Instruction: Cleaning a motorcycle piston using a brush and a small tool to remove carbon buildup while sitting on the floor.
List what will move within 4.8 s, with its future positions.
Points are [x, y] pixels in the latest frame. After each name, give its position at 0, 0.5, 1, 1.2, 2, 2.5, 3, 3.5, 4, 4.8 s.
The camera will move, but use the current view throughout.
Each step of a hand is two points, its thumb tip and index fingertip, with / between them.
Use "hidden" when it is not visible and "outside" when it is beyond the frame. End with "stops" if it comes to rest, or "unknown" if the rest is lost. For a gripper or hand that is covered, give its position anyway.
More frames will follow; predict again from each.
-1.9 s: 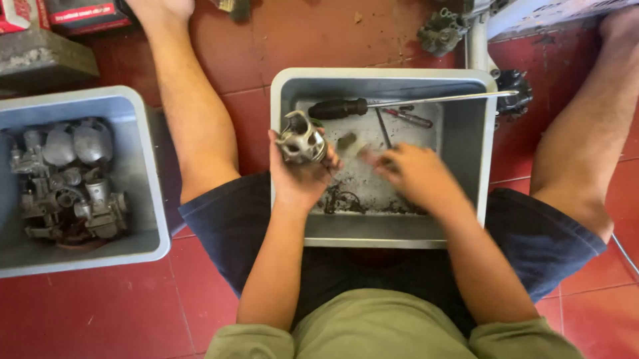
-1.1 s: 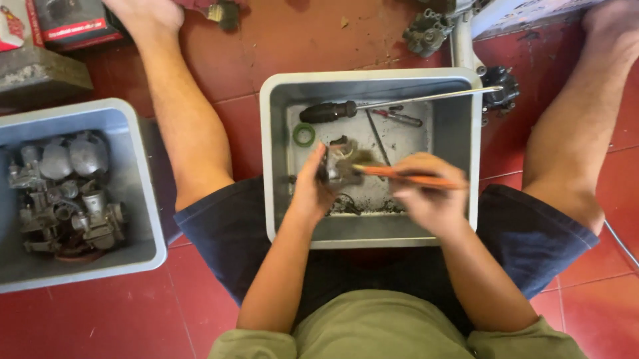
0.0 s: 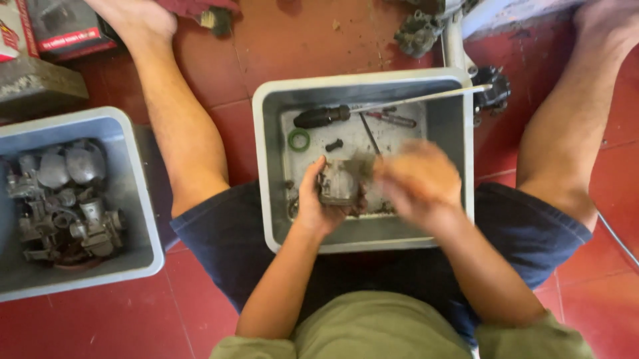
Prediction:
metal piston with cutaway skirt: [338, 183] [343, 174] [344, 176] [342, 174] [334, 173] [337, 170] [340, 177] [338, 178] [335, 179] [339, 186]
orange-handled paintbrush: [401, 182] [379, 218] [371, 235] [395, 212] [403, 184] [395, 218] [392, 214] [393, 223] [389, 232] [386, 246]
left hand: [316, 154]/[350, 166] [319, 154]/[357, 162] [320, 157]/[350, 158] [322, 156]/[347, 155] [339, 163]/[321, 153] [331, 176]/[333, 144] [316, 165]/[343, 155] [311, 163]/[348, 141] [300, 156]/[337, 148] [319, 159]/[349, 151]
right hand: [379, 187]/[372, 172] [362, 213]/[357, 200] [358, 224]/[355, 203] [364, 198]/[365, 186] [381, 188]/[376, 180] [384, 218]/[375, 206] [369, 200]/[366, 189] [373, 208]/[367, 195] [377, 221]/[368, 202] [374, 240]/[363, 223]

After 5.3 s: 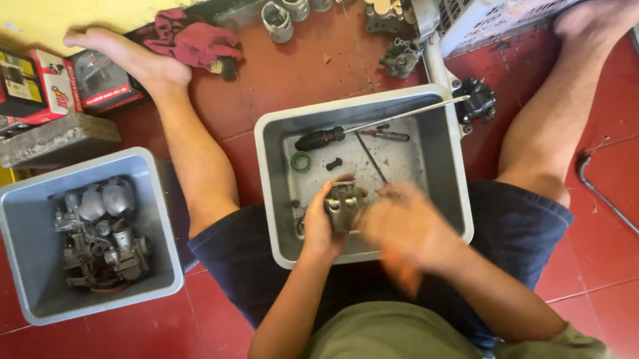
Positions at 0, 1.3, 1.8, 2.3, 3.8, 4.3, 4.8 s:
metal piston with cutaway skirt: [342, 204] [338, 202] [353, 195] [340, 203] [342, 198] [339, 198] [335, 197]
orange-handled paintbrush: [388, 254] [389, 246] [393, 250] [404, 215] [372, 266] [394, 246] [397, 214]
left hand: [325, 180]/[345, 173] [306, 175]/[341, 179] [336, 184]/[350, 169] [316, 185]/[339, 177] [316, 186]/[348, 170] [311, 182]/[342, 171] [308, 177]/[342, 169]
right hand: [371, 230]/[366, 222] [365, 235]/[361, 226] [380, 241]/[365, 224] [374, 225]/[367, 208] [379, 209]/[356, 221] [369, 238]/[365, 224] [375, 225]/[371, 212]

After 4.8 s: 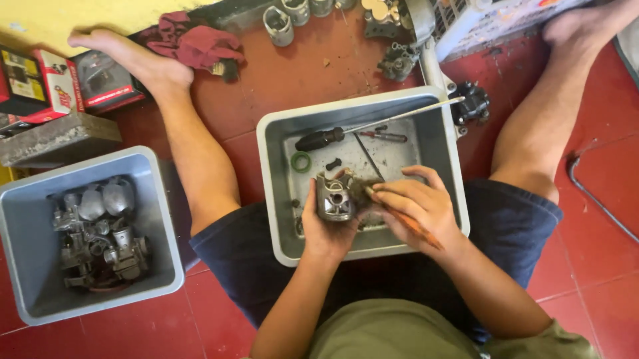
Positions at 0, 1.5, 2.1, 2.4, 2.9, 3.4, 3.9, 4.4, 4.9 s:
orange-handled paintbrush: [397, 213] [389, 257] [383, 257] [417, 202] [374, 268] [372, 271] [410, 230] [408, 232] [402, 263]
left hand: [309, 178]/[343, 171] [309, 183]/[348, 183] [312, 183]/[348, 176] [319, 183]/[344, 178] [325, 186]/[362, 186] [322, 190]/[363, 180] [323, 195]/[355, 174] [334, 193]/[339, 171] [330, 204]/[341, 174]
right hand: [375, 224]/[372, 211] [368, 248]/[364, 232] [365, 241]/[359, 228] [384, 199]/[390, 186] [363, 230]/[359, 229] [368, 250]/[357, 234] [393, 242]/[382, 218] [381, 233]/[378, 222] [376, 245]/[371, 232]

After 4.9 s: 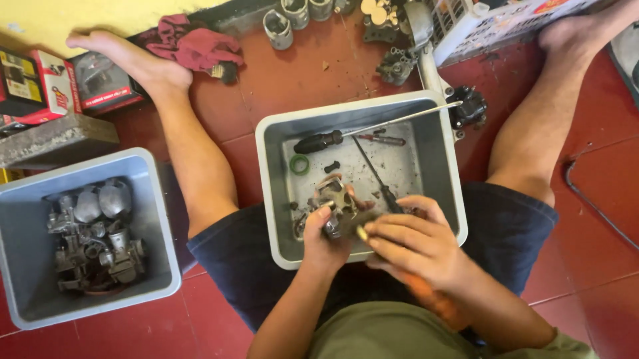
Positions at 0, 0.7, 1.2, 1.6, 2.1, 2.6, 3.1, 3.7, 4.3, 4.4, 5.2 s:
metal piston with cutaway skirt: [335, 205] [344, 211] [351, 211] [350, 209] [343, 210] [345, 217] [339, 203] [325, 206] [291, 216] [288, 223] [122, 283]
orange-handled paintbrush: [399, 267] [414, 228] [392, 281] [409, 234] [391, 283] [403, 231] [387, 255] [394, 221] [396, 243] [412, 237] [296, 201]
left hand: [328, 208]/[338, 179] [318, 198]/[345, 184] [321, 198]/[352, 180] [328, 199]/[347, 179] [306, 192]/[339, 185] [310, 186]/[346, 194] [306, 189]/[350, 192] [298, 187]/[348, 187] [286, 189]/[334, 196] [287, 191]/[336, 202] [221, 219]/[203, 201]
right hand: [373, 249]/[368, 236] [382, 242]/[371, 226] [381, 261]/[368, 246] [380, 240]/[373, 229] [372, 276]/[367, 257] [377, 231]/[377, 218] [367, 244]/[359, 237] [372, 223]/[363, 217] [363, 247]/[360, 234] [374, 247]/[370, 230] [276, 209]/[270, 207]

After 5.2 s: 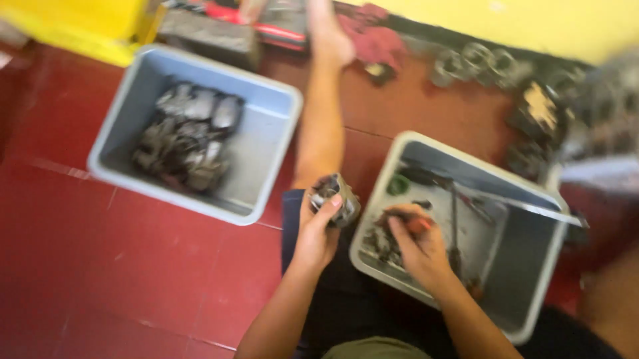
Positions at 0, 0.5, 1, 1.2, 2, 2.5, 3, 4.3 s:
metal piston with cutaway skirt: [335, 199] [230, 146] [236, 120] [234, 120] [308, 144] stops
flat-topped metal piston: [446, 68] [446, 68] [446, 68] [446, 68] [446, 68] [465, 84] [488, 116] [432, 258]
orange-handled paintbrush: [411, 223] [291, 169] [289, 179] [291, 176] [472, 134] [513, 141] [566, 150] [522, 290]
left hand: [341, 199]/[326, 177] [269, 152]/[237, 134] [259, 136]/[234, 112] [248, 138]/[228, 112] [459, 114]/[455, 108] [477, 88]/[456, 88] [523, 102]/[498, 98] [461, 298]/[459, 246]
right hand: [389, 220]/[382, 215] [280, 160]/[276, 157] [278, 171]/[269, 173] [278, 169]/[270, 172] [454, 114]/[447, 116] [487, 108]/[499, 94] [529, 142]/[520, 138] [518, 281]/[491, 270]

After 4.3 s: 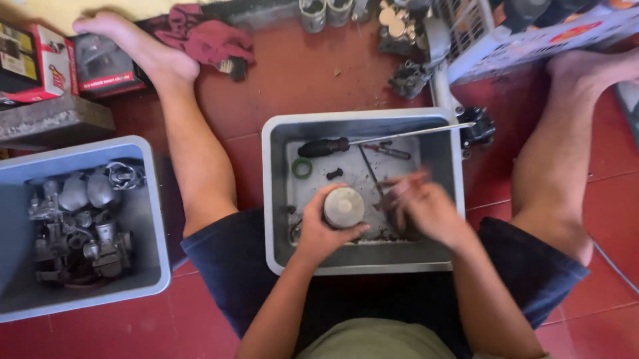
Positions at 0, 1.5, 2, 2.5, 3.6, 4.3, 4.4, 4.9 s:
flat-topped metal piston: [343, 208] [353, 249] [348, 247] [342, 242] [336, 234] [356, 229] [356, 232] [359, 235]
orange-handled paintbrush: [404, 197] [402, 263] [437, 216] [377, 257] [386, 220] [409, 198] [408, 200] [393, 209]
left hand: [367, 230]/[345, 189] [380, 255]/[352, 218] [377, 259]/[356, 221] [370, 243]/[344, 210] [363, 243]/[336, 210] [379, 250]/[354, 211] [383, 252]/[360, 215] [371, 252]/[358, 216]
right hand: [397, 192]/[381, 193] [377, 259]/[379, 249] [407, 207]/[412, 215] [393, 249]/[347, 216] [395, 229]/[379, 215] [381, 205]/[394, 194] [376, 212]/[386, 200] [379, 225]/[379, 213]

